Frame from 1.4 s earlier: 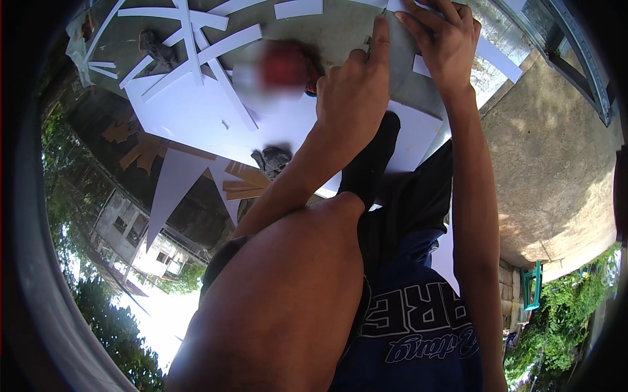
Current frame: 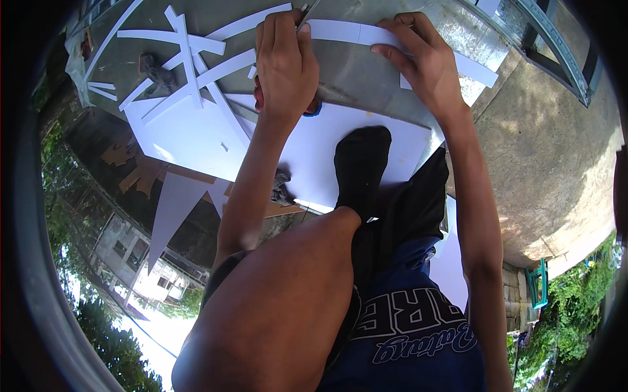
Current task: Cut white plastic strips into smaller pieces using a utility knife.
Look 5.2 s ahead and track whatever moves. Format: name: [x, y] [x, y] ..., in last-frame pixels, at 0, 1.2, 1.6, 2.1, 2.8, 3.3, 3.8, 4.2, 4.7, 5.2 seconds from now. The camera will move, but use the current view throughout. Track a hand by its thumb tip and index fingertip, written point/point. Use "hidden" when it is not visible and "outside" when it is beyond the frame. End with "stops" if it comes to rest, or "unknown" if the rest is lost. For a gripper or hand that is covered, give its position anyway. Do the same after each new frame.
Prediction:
metal utility knife: [308, 12] [264, 12] [338, 54] [387, 31] [388, 27] [388, 27] [389, 26] [389, 26] [380, 41] [371, 52]
white plastic strip: [392, 39] [415, 44] [414, 34] [409, 31] [407, 31] [407, 30] [406, 30] [405, 30] [403, 31] [397, 30]
left hand: [303, 30]/[302, 15] [268, 25]/[268, 17] [333, 67]/[331, 41] [363, 77]/[380, 37] [365, 75]/[384, 33] [365, 72]/[384, 32] [362, 68]/[383, 36] [368, 81]/[385, 32] [363, 98]/[376, 46] [358, 104]/[370, 53]
right hand: [380, 49]/[381, 24] [369, 47]/[379, 18] [422, 56]/[432, 32] [404, 43]/[410, 23] [404, 42]/[409, 24] [405, 42]/[411, 23] [406, 41]/[412, 24] [411, 46]/[417, 27] [405, 43]/[408, 26] [402, 44]/[406, 28]

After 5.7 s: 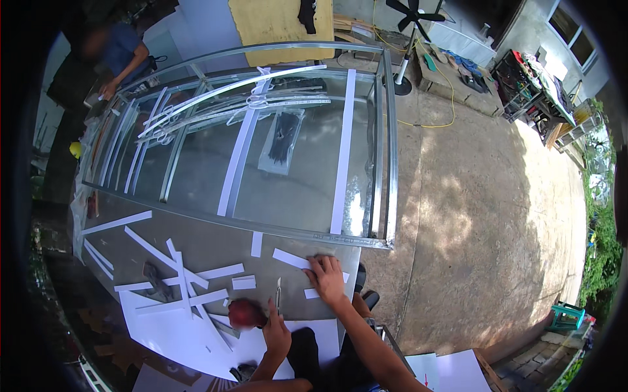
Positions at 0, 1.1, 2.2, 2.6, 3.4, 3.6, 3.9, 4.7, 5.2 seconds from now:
metal utility knife: [279, 297] [261, 264] [288, 272] [289, 269] [291, 277] [292, 278] [292, 279] [275, 305] [275, 305]
white plastic strip: [306, 265] [301, 279] [305, 259] [304, 259] [304, 259] [305, 258] [303, 258] [309, 281] [323, 304]
short white plastic piece: hidden [287, 282] [253, 268] stops
left hand: [281, 318]/[274, 297] [281, 278]/[265, 261] [292, 298]/[287, 271] [293, 295]/[291, 268] [300, 308]/[294, 276] [302, 311]/[293, 279] [299, 313]/[294, 280] [294, 311]/[281, 287] [317, 313]/[311, 300]
right hand: [307, 271]/[311, 259] [297, 286]/[298, 273] [311, 267]/[310, 252] [310, 267]/[310, 255] [309, 266]/[309, 255] [309, 265]/[309, 253] [308, 266]/[308, 254] [319, 281]/[322, 275] [324, 303]/[319, 298]

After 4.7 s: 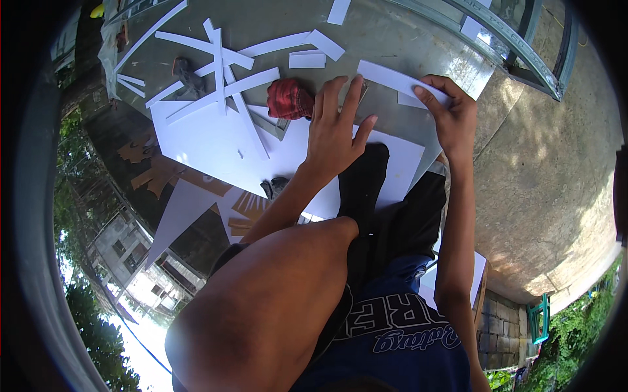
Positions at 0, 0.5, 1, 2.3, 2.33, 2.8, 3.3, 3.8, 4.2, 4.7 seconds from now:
white plastic strip: [402, 83] [417, 123] [429, 107] [460, 78] [460, 78] [455, 78] [456, 81] [447, 85] [443, 90] [445, 103]
short white plastic piece: [307, 55] [307, 55] [307, 55] [318, 47] [319, 47] [320, 48] [336, 12] [334, 33] outside outside
short white plastic piece: [307, 62] [307, 62] [307, 62] [315, 47] [316, 47] [318, 48] [334, 13] [329, 36] outside outside
short white plastic piece: [326, 44] [326, 44] [326, 44] [337, 52] [338, 52] [334, 51] [339, 12] [339, 31] outside outside
short white plastic piece: hidden [405, 118] [362, 84] [311, 46] [311, 46] [313, 49] [331, 15] [322, 44] outside outside
short white plastic piece: [339, 11] [339, 11] [339, 11] [339, 11] [339, 11] [339, 11] [341, 22] [343, 33] outside outside
left hand: [367, 119]/[362, 78] [403, 133]/[401, 110] [366, 105]/[357, 76] [318, 60]/[326, 40] [316, 60]/[325, 40] [313, 57]/[325, 37] [343, 18]/[325, 8] [332, 46]/[327, 28] outside outside
right hand: [418, 89]/[423, 82] [420, 121]/[415, 111] [433, 103]/[434, 96] [451, 68]/[455, 77] [451, 68]/[455, 77] [446, 68]/[451, 77] [456, 73]/[452, 75] [449, 76]/[442, 75] [443, 85]/[449, 76] [439, 97]/[445, 89]

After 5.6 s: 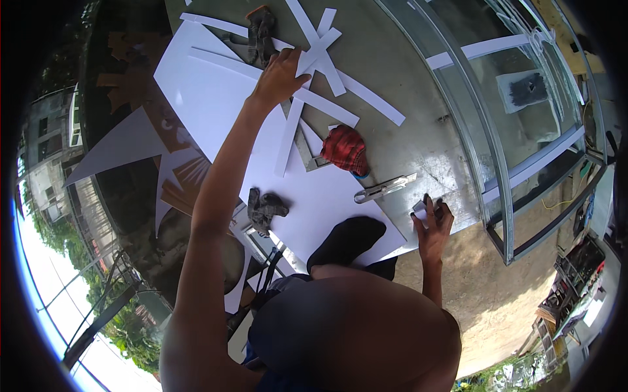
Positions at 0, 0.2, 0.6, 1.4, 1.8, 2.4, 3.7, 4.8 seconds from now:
metal utility knife: [384, 188] [384, 188] [384, 188] [384, 188] hidden hidden [388, 180] [410, 182]
white plastic strip: [421, 210] [427, 214] [426, 212] [429, 205] [431, 206] [455, 210] [465, 190] [429, 185]
long white plastic strip: [312, 54] [315, 62] hidden hidden [413, 180] [405, 182] [426, 174] [426, 174]
short white plastic piece: [419, 213] [422, 216] [418, 212] [419, 208] [424, 210] [450, 214] [452, 187] [452, 187]
left hand: [308, 77]/[303, 51] [313, 81]/[309, 60] [295, 72]/[295, 55] [346, 107]/[353, 84] [399, 190]/[404, 167] [396, 174]/[408, 158] [371, 191]/[375, 178] [389, 196]/[408, 180]
right hand: [418, 217]/[434, 198] [419, 220]/[437, 203] [420, 217]/[432, 203] [423, 208]/[432, 197] [430, 206]/[443, 189] [444, 213]/[458, 203] [455, 189]/[472, 180] [427, 197]/[437, 184]

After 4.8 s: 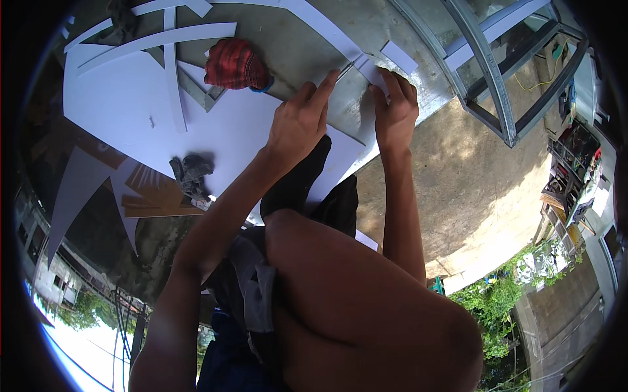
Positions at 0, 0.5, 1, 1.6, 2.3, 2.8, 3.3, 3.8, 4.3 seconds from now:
metal utility knife: [341, 73] [351, 71] [347, 83] [325, 46] [322, 48] [323, 47] [327, 46] [333, 61] [333, 61]
white plastic strip: [372, 73] [375, 77] [376, 79] [392, 90] [362, 71] [364, 67] [365, 65] [364, 66] [360, 66]
long white plastic strip: [329, 32] [329, 32] [329, 32] [334, 49] [330, 46] stops
left hand: [324, 100]/[337, 71] [325, 107]/[345, 75] [314, 126]/[343, 87] [296, 85]/[314, 48] [297, 81]/[312, 47] [299, 80]/[314, 46] [299, 87]/[318, 48] [301, 103]/[325, 64] [305, 104]/[328, 64]
right hand: [376, 87]/[382, 68] [378, 96]/[369, 71] [371, 98]/[371, 73] [390, 100]/[396, 82] [365, 82]/[377, 64] [369, 80]/[380, 65] [369, 81]/[378, 71] [367, 79]/[376, 73] [363, 82]/[371, 76]

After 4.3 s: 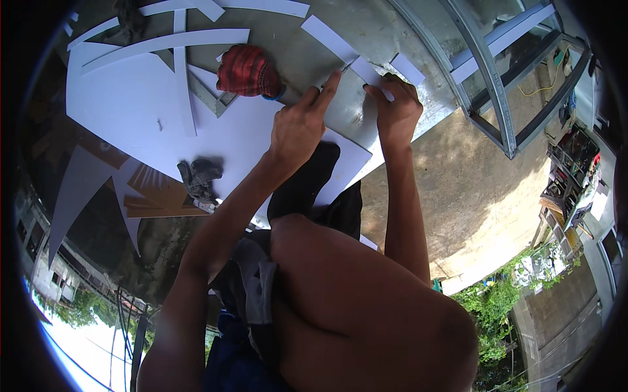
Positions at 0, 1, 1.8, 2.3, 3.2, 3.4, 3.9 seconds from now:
metal utility knife: [342, 69] [308, 67] [316, 67] [331, 65] [335, 67] stops
white plastic strip: [369, 74] [390, 94] [365, 72] [363, 70] [364, 71] [362, 71] [355, 65]
long white plastic strip: [343, 51] [359, 73] [373, 81] stops
left hand: [315, 111]/[339, 72] [278, 104]/[298, 67] [286, 104]/[307, 67] [300, 105]/[324, 67] [304, 112]/[329, 70] stops
right hand: [372, 90]/[380, 85] [394, 104]/[401, 98] [369, 85]/[380, 75] [366, 83]/[379, 69] [367, 84]/[378, 66] [364, 76]/[376, 58] [355, 76]/[363, 56]

